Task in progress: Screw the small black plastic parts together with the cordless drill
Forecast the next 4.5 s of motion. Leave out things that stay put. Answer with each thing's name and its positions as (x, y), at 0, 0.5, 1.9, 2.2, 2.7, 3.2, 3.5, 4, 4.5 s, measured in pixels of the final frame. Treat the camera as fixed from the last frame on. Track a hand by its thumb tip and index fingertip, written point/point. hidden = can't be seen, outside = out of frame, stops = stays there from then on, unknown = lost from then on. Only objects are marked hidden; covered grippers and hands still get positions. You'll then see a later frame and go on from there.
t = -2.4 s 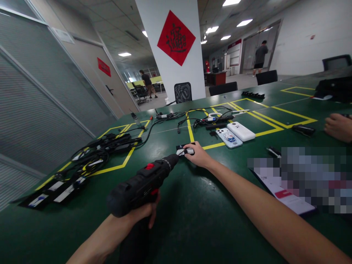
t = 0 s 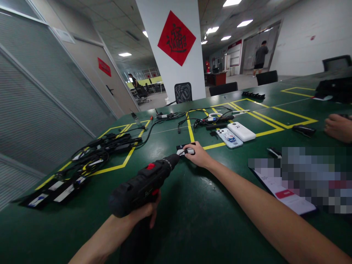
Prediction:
black and red cordless drill: (143, 186) (144, 187) (144, 185) (139, 184) (119, 189) hidden hidden (197, 186) (193, 186)
small black plastic part with white label: (185, 150) (185, 150) (185, 150) (186, 150) (185, 150) (179, 154) (179, 154) (185, 152) (185, 152)
left hand: (155, 202)/(161, 198) (156, 201)/(161, 196) (159, 204)/(166, 189) (152, 202)/(157, 180) (152, 194)/(162, 184) (179, 204)/(182, 181) (212, 233)/(223, 191) (186, 161)/(185, 145) (187, 158)/(187, 149)
right hand: (187, 155)/(183, 149) (186, 154)/(183, 150) (186, 155)/(183, 149) (186, 155)/(183, 149) (190, 148)/(187, 141) (145, 223)/(163, 166) (190, 186)/(196, 164) (209, 191)/(213, 160) (203, 198)/(208, 165)

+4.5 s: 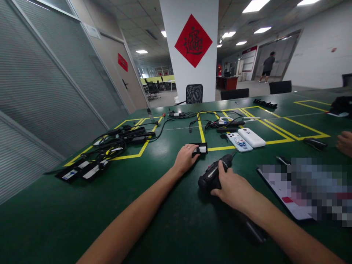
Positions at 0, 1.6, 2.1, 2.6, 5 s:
small black plastic part with white label: (199, 149) (197, 148) (196, 149) hidden (189, 151)
left hand: (199, 155)/(200, 147) (216, 173)/(227, 163) unknown
right hand: (214, 191)/(220, 163) (203, 145)/(197, 142) (201, 147)/(198, 150) unknown

